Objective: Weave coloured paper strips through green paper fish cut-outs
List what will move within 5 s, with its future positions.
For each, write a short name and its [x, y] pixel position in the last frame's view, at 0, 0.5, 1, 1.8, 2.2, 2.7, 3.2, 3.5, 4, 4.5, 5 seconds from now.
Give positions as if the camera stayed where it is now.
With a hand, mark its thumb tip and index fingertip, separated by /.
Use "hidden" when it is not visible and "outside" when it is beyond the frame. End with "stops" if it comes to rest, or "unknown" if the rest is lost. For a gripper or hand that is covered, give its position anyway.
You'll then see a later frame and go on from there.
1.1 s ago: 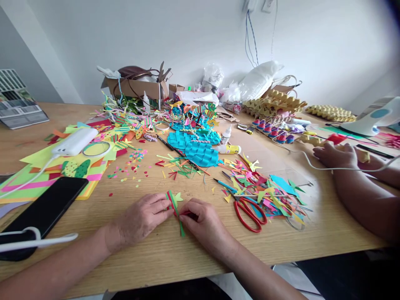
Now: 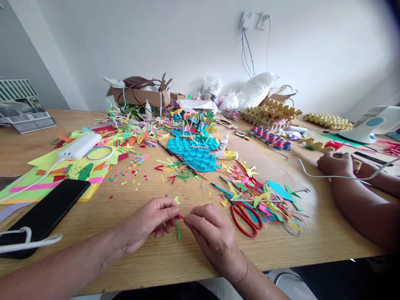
short red paper strip: [180, 217] [181, 203] [175, 204] [174, 205] [174, 205] [174, 205] [174, 205] [174, 205] [174, 205] [174, 205] [175, 210]
left hand: [183, 207]/[177, 219] [182, 194]/[176, 198] [174, 194]/[171, 198] [173, 194]/[170, 197] [173, 194]/[169, 197] [173, 193]/[170, 198] [173, 193]/[169, 198] [173, 193]/[170, 198] [173, 193]/[171, 197] [172, 192]/[171, 197] [168, 203]/[176, 209]
right hand: [192, 221]/[183, 221] [189, 210]/[186, 213] [179, 213]/[180, 217] [179, 217]/[178, 217] [179, 218]/[179, 217] [179, 219]/[179, 218] [178, 218]/[177, 218] [179, 218]/[178, 218] [179, 219]/[178, 218] [180, 222]/[177, 220] [192, 203]/[182, 204]

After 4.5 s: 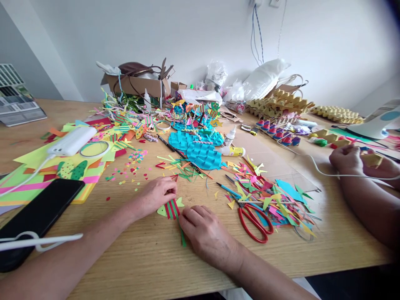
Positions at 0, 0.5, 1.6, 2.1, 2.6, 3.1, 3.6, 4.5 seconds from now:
left hand: [174, 193]/[173, 198] [171, 206]/[179, 212] [171, 230]/[184, 225] [169, 231]/[184, 224] [169, 232]/[184, 223] [171, 234]/[184, 226] [171, 234]/[184, 227] [159, 201]/[173, 206]
right hand: [183, 227]/[180, 224] [198, 207]/[186, 208] [180, 198]/[176, 203] [179, 197]/[175, 201] [182, 208]/[179, 214] [178, 195]/[174, 199] [180, 203]/[177, 209] [186, 211]/[178, 216]

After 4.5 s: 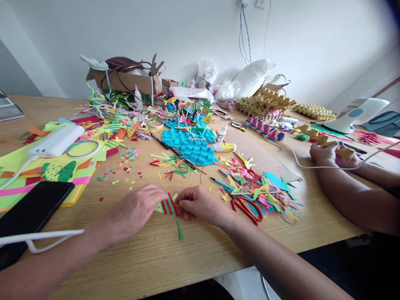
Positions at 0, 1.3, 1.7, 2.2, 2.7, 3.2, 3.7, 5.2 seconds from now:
left hand: [155, 198]/[169, 202] [158, 197]/[171, 199] [159, 198]/[172, 199] [158, 197]/[172, 199] [157, 197]/[171, 199] [159, 196]/[171, 198] [160, 196]/[171, 196] [169, 229]/[182, 226]
right hand: [182, 206]/[175, 211] [179, 207]/[174, 214] [180, 214]/[175, 220] [180, 208]/[174, 213] [180, 207]/[176, 214] [182, 211]/[174, 215] [183, 215]/[175, 218] [176, 194]/[171, 202]

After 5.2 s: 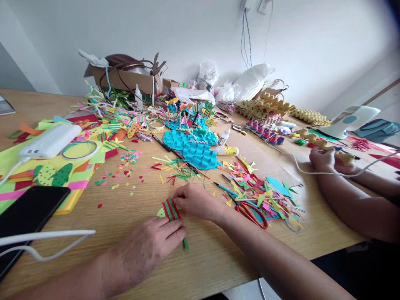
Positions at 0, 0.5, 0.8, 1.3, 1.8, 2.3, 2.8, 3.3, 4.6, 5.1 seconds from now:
light green paper fish with red and green stripes: [169, 210] [169, 210] [170, 210] [172, 213] [172, 213] [172, 213] [171, 211] [173, 210] [178, 192] [179, 189]
short red paper strip: [176, 208] [175, 209] [176, 210] [176, 210] [176, 210] [176, 210] [176, 211] [175, 211] [182, 197] [183, 194]
left hand: [173, 238]/[187, 235] [176, 240]/[187, 235] [170, 236]/[188, 235] [145, 221]/[148, 205] [151, 221]/[155, 206] [156, 215]/[159, 202] [166, 211]/[165, 201] [166, 207]/[171, 193] [163, 189]/[168, 176] [167, 187]/[170, 182]
right hand: [179, 201]/[174, 208] [176, 201]/[173, 210] [180, 191]/[172, 196] [187, 194]/[180, 197] [185, 196]/[179, 200] [186, 196]/[179, 200] [186, 196]/[180, 200] [187, 196]/[180, 200] [187, 193]/[185, 191] [186, 190]/[185, 190]

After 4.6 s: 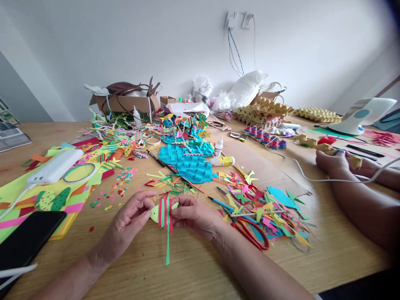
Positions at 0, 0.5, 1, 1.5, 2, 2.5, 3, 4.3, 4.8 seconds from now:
light green paper fish with red and green stripes: [164, 212] [165, 209] [162, 209] [145, 189] [135, 168] [138, 150] [142, 160] [141, 150] [141, 151]
short red paper strip: [171, 216] [173, 212] [169, 212] [153, 191] [142, 170] [143, 153] [146, 162] hidden hidden
left hand: [149, 210]/[154, 195] [153, 207]/[158, 201] [157, 208]/[154, 216] [140, 191]/[140, 196] [132, 169]/[129, 173] [139, 152]/[133, 153] [141, 158]/[142, 160] [143, 149]/[142, 150] unknown
right hand: [170, 214]/[171, 210] [169, 210]/[172, 209] [170, 210]/[170, 205] [172, 210]/[170, 211] [161, 242]/[152, 245] [160, 242]/[152, 244] stops

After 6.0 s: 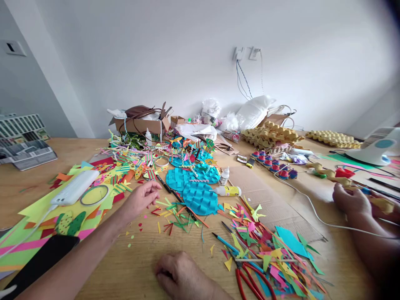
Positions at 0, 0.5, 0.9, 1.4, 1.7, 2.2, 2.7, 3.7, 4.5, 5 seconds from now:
left hand: [158, 194]/[161, 191] [156, 227]/[159, 227] [146, 222]/[151, 219] [150, 225]/[156, 220] [150, 224]/[155, 219] [152, 225]/[157, 219] [153, 226]/[159, 222] [152, 232]/[159, 231] [155, 237]/[166, 234] [177, 204]/[178, 197]
right hand: [162, 278]/[153, 281] [164, 274]/[160, 278] [182, 242]/[185, 255] [175, 246]/[177, 256] [172, 251]/[174, 258] [167, 255]/[170, 261] [167, 252]/[170, 256] [156, 283]/[158, 280] outside [226, 213]/[221, 209]

